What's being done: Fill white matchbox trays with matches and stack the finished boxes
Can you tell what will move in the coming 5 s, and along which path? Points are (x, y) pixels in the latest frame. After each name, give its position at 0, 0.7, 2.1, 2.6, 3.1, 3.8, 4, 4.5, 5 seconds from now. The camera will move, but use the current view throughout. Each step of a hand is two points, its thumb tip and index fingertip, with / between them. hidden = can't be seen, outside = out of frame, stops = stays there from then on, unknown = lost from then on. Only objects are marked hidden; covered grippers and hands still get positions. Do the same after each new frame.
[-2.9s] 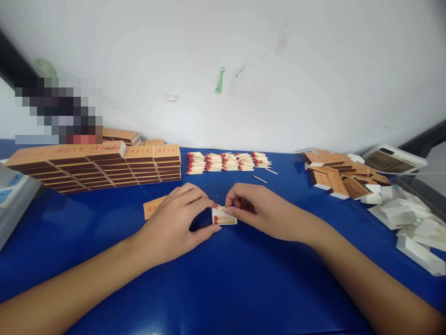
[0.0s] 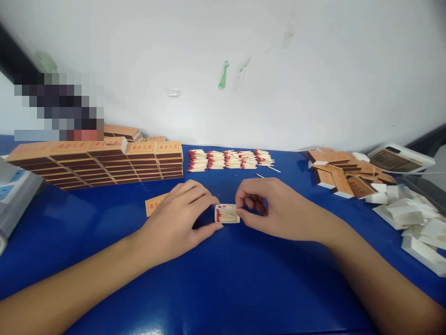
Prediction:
red-tipped match: (262, 177) (262, 177) (262, 177) (262, 177) (262, 177) (261, 177) (260, 181) (227, 210) hidden
right hand: (243, 212)/(242, 214) (245, 215)/(247, 217) (247, 217)/(249, 220) (245, 217)/(247, 220) (243, 216)/(241, 219) (263, 179)/(266, 179) (265, 180)/(267, 185) (237, 213)/(236, 220) (279, 166)/(282, 170)

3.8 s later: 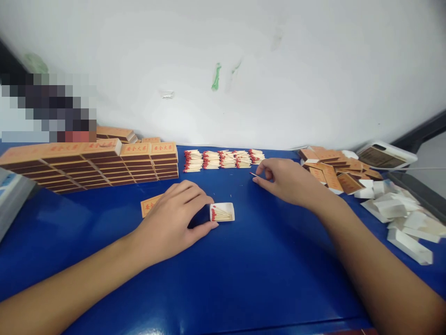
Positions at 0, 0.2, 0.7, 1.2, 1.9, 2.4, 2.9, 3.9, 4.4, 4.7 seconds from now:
white matchbox tray: (222, 212) (223, 212) (222, 211) (222, 213) (219, 208) (221, 207) (230, 220) (217, 203) stops
red-tipped match: (256, 176) (255, 180) (223, 209) hidden hidden hidden hidden hidden hidden hidden
red-tipped match: (267, 168) (267, 168) (267, 168) (268, 169) (219, 209) hidden hidden hidden hidden hidden
red-tipped match: hidden hidden hidden hidden hidden hidden hidden (236, 189) (232, 190) (218, 206)
left hand: (215, 221)/(214, 206) (217, 222)/(216, 206) (216, 222)/(214, 207) (216, 221)/(215, 207) (213, 215)/(210, 203) (214, 217)/(213, 203) (223, 230)/(224, 212) (212, 212)/(208, 202) stops
right hand: (257, 178)/(261, 178) (260, 179)/(262, 183) (233, 212)/(232, 218) (273, 165)/(276, 169) (227, 206)/(227, 210) (236, 192)/(235, 195) (263, 164)/(263, 167) (238, 188)/(241, 194) (237, 189)/(239, 194) (223, 206)/(221, 209)

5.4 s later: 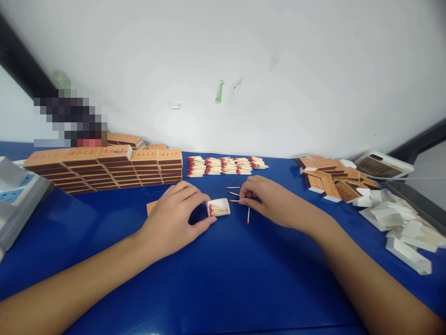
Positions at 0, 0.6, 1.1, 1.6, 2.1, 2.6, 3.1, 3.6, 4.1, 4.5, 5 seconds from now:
red-tipped match: (236, 201) (220, 212) hidden hidden hidden hidden hidden hidden hidden hidden hidden
red-tipped match: (233, 194) (228, 197) (223, 201) hidden hidden hidden hidden hidden hidden hidden hidden
red-tipped match: (233, 188) (233, 188) (233, 188) (231, 185) (218, 210) hidden hidden hidden hidden hidden hidden
red-tipped match: (249, 216) (249, 216) (249, 216) (249, 216) (244, 213) (241, 212) (220, 212) hidden hidden hidden hidden
red-tipped match: hidden hidden hidden hidden hidden hidden hidden (260, 167) (259, 169) (220, 210) (220, 208)
right hand: (241, 199)/(244, 204) (230, 202)/(229, 207) (229, 201)/(232, 205) (237, 187)/(237, 187) (224, 206)/(225, 211) (247, 209)/(249, 213) (231, 202)/(230, 205) (263, 168)/(265, 169) (256, 169)/(260, 172) (222, 208)/(222, 210) (223, 207)/(221, 209)

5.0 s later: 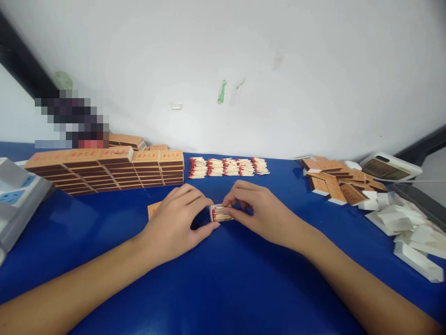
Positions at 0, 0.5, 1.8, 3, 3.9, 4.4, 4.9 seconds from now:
white matchbox tray: (222, 213) (227, 221) (221, 212) (223, 212) (224, 214) (222, 213) (221, 212)
red-tipped match: hidden (266, 171) (221, 206) hidden hidden hidden hidden
left hand: (216, 219)/(213, 208) (222, 232)/(219, 215) (216, 219)/(212, 208) (218, 220)/(214, 209) (219, 222)/(215, 210) (219, 220)/(213, 210) (218, 219)/(213, 208)
right hand: (226, 210)/(224, 211) (270, 172)/(269, 173) (230, 204)/(228, 208) (258, 174)/(261, 178) (242, 184)/(240, 186) (248, 177)/(251, 182) (251, 176)/(253, 181)

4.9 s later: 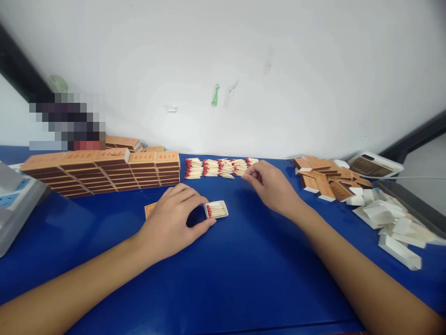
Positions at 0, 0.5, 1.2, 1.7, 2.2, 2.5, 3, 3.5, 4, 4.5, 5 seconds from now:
red-tipped match: (239, 177) (220, 208) hidden hidden hidden hidden hidden hidden hidden hidden hidden
red-tipped match: hidden hidden (239, 179) (217, 207) (218, 207) hidden hidden hidden hidden hidden hidden
red-tipped match: hidden hidden hidden hidden hidden hidden (240, 175) (219, 204) (217, 207) hidden hidden
red-tipped match: hidden hidden hidden hidden hidden hidden hidden hidden hidden (238, 174) (217, 204)
right hand: (245, 175)/(247, 180) (226, 203)/(228, 208) (245, 176)/(247, 180) (221, 205)/(220, 210) (224, 204)/(222, 209) (234, 186)/(235, 189) (245, 175)/(246, 178) (224, 200)/(224, 206) (222, 206)/(219, 211) (242, 176)/(242, 177) (222, 201)/(222, 206)

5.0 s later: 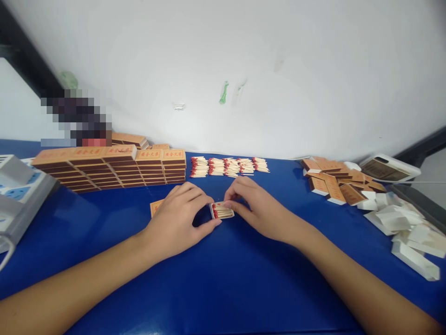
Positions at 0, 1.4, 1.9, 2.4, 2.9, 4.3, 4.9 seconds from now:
red-tipped match: (247, 175) (228, 195) hidden hidden hidden hidden hidden
red-tipped match: hidden hidden hidden (234, 190) (224, 207) hidden hidden
right hand: (227, 200)/(227, 205) (232, 191)/(234, 197) (241, 185)/(241, 188) (241, 188)/(242, 193) (231, 203)/(231, 207) (245, 182)/(245, 187) (264, 172)/(266, 176)

